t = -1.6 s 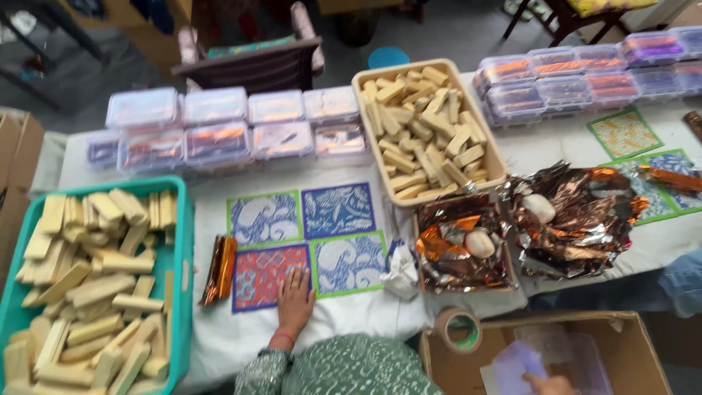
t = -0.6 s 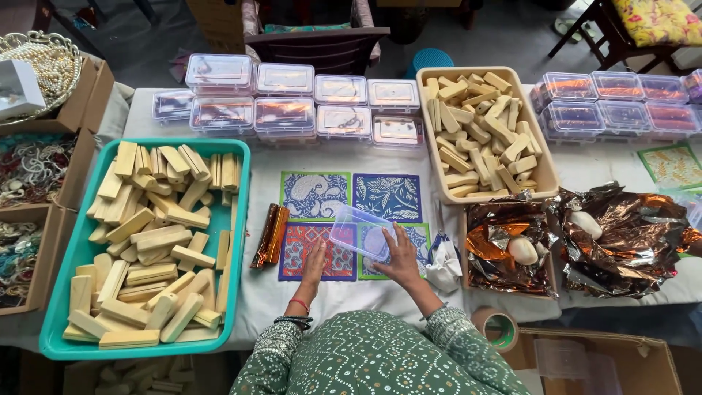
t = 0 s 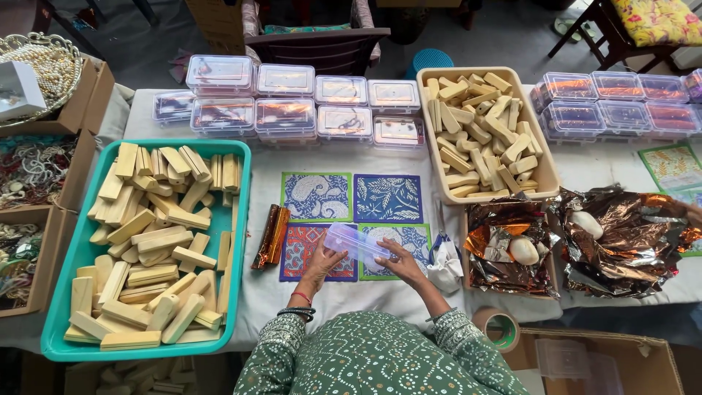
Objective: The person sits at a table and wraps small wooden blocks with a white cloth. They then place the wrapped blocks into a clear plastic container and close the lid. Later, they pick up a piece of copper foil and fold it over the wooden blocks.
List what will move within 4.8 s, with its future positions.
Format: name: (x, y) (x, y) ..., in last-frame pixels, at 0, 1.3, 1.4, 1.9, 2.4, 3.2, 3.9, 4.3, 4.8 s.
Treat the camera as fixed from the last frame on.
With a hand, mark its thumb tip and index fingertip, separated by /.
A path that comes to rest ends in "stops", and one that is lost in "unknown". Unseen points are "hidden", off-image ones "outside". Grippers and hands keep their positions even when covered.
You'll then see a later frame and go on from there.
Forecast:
clear plastic container with hinged lid: (358, 246) (344, 239) (347, 239) (358, 245) (358, 255) (360, 224) (359, 227) (362, 233) (356, 241)
white cloth: (444, 266) (444, 266) (444, 266) (444, 266) (444, 266) (387, 215) (371, 227) (355, 251) (386, 210)
left hand: (348, 253)/(327, 231) (355, 252)/(330, 233) (354, 259)/(331, 237) (330, 237)/(334, 235) (329, 231)/(333, 237) (336, 227)/(341, 230) (332, 221)/(335, 222) (341, 223)/(341, 221) (332, 228)/(331, 216)
right hand: (375, 259)/(376, 242) (348, 224)/(353, 225) (355, 211)/(361, 211) (369, 218)/(368, 211) (403, 225)/(420, 210) (379, 227)/(388, 207) (370, 243)/(369, 227) (350, 260)/(350, 246) (379, 222)/(382, 203)

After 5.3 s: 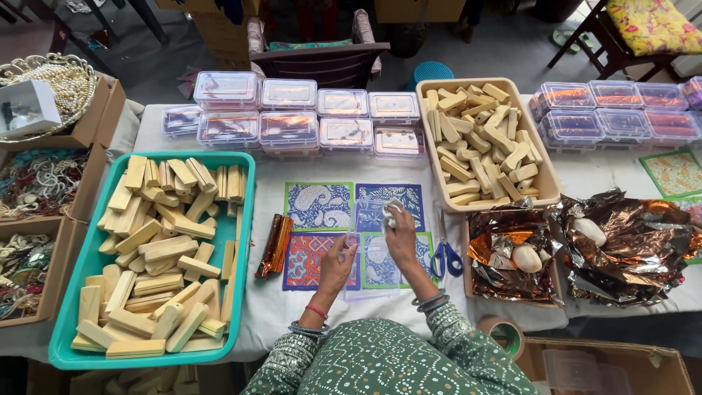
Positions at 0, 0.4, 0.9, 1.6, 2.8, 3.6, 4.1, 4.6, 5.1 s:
clear plastic container with hinged lid: (367, 252) (361, 246) (368, 238) (356, 247) (340, 248) (348, 245) stops
white cloth: (391, 214) (373, 245) (359, 261) (382, 271) (447, 247) stops
bright copper foil-wrapped bundle: (282, 245) (282, 245) (282, 245) (282, 245) (282, 245) (281, 245) (284, 243) (333, 225) (344, 236)
left hand: (356, 247)/(351, 237) (345, 238)/(340, 229) (350, 229)/(350, 223) (334, 223)/(335, 225) (342, 277)/(332, 255) (346, 291)/(341, 263) (344, 291)/(339, 262) stops
right hand: (385, 221)/(387, 206) (371, 250)/(367, 241) (355, 268)/(344, 249) (390, 272)/(381, 268) (339, 247)/(334, 239) (291, 245)/(280, 243) (294, 248)/(288, 245) (345, 231)/(341, 225) (357, 235)/(356, 235)

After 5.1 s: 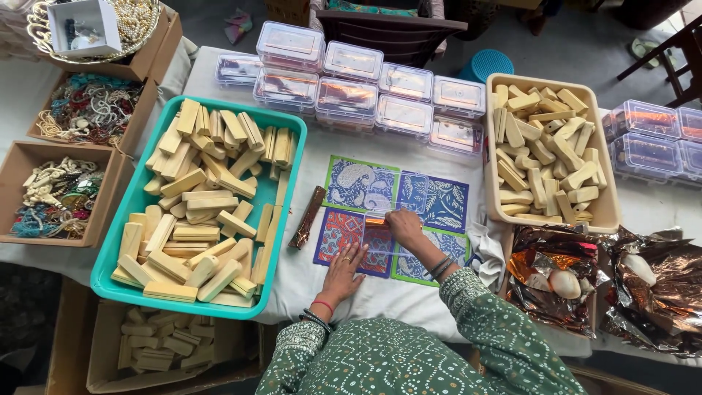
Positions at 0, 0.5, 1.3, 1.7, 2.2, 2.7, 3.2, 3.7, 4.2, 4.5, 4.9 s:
left hand: (364, 276)/(367, 245) (364, 277)/(366, 245) (364, 277)/(367, 247) (365, 276)/(368, 246) (381, 251)/(376, 231) (381, 240)/(379, 224) (373, 234)/(375, 217) (375, 236)/(374, 218) (330, 227)/(322, 213) (315, 221)/(305, 214) (318, 219)/(310, 215)
right hand: (391, 222)/(390, 223) (389, 224)/(388, 225) (388, 235)/(384, 222) (387, 229)/(381, 218) (390, 230)/(384, 216) (390, 230)/(384, 216) (399, 229)/(396, 217) (403, 230)/(402, 215) (399, 232)/(398, 217) (398, 233)/(399, 218) (405, 233)/(407, 219)

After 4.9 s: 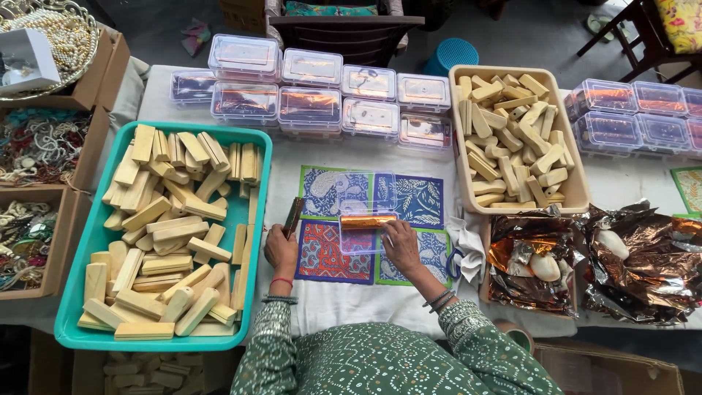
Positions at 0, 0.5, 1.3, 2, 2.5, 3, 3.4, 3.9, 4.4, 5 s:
dark brown foil-wrapped bundle: (291, 223) (356, 228) (361, 234) (360, 235) (368, 239) stops
left hand: (294, 233)/(285, 229) (352, 237)/(351, 226) (348, 247)/(347, 238) (355, 255)/(342, 249) (356, 250)/(351, 230) (354, 252)/(349, 233) (352, 255)/(345, 244) (353, 236)/(345, 217) (346, 255)/(334, 230) (340, 235)/(334, 231)
right hand: (382, 238)/(382, 223) (361, 237)/(352, 218) (371, 242)/(370, 231) (371, 241)/(368, 228) (392, 243)/(391, 234) (394, 242)/(391, 232) (394, 243)/(392, 236) (397, 230)/(395, 215) (397, 188)/(403, 184) (410, 200)/(401, 204)

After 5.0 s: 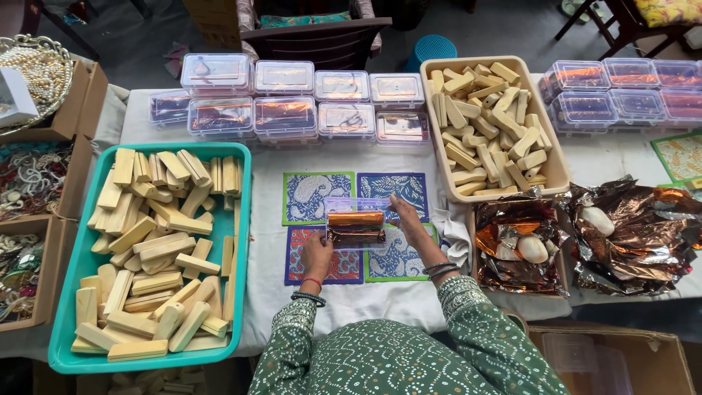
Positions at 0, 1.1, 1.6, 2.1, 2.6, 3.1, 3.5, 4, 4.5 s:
left hand: (329, 239)/(324, 236) (334, 252)/(325, 239) (328, 243)/(324, 245) (325, 247)/(327, 242) (331, 243)/(329, 246) (323, 241)/(327, 242) (333, 247)/(321, 229) (336, 255)/(330, 229) (340, 257)/(321, 227)
right hand: (393, 197)/(386, 202) (379, 237)/(382, 218) (379, 231)/(383, 216) (379, 238)/(380, 220) (381, 240)/(382, 222) (382, 241)/(384, 223) (381, 244)/(384, 224) (383, 242)/(388, 226) (369, 254)/(373, 229)

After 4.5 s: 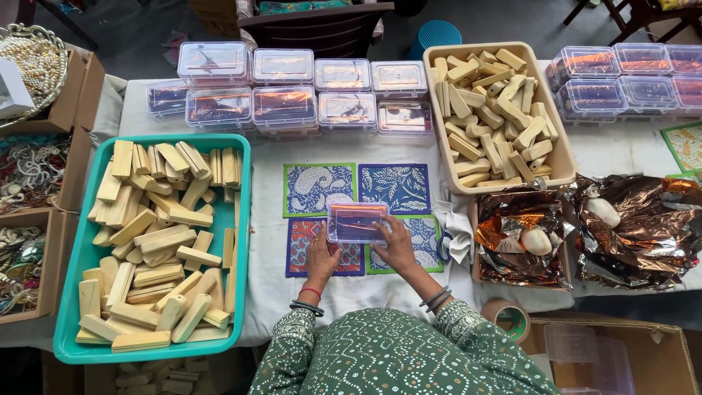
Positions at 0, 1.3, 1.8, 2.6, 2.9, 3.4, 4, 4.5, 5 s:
left hand: (341, 250)/(322, 220) (341, 243)/(330, 226) (331, 227)/(324, 229) (328, 235)/(327, 236) (333, 234)/(328, 231) (334, 230)/(329, 229) (334, 248)/(333, 247) (345, 245)/(332, 229) (333, 244)/(329, 231)

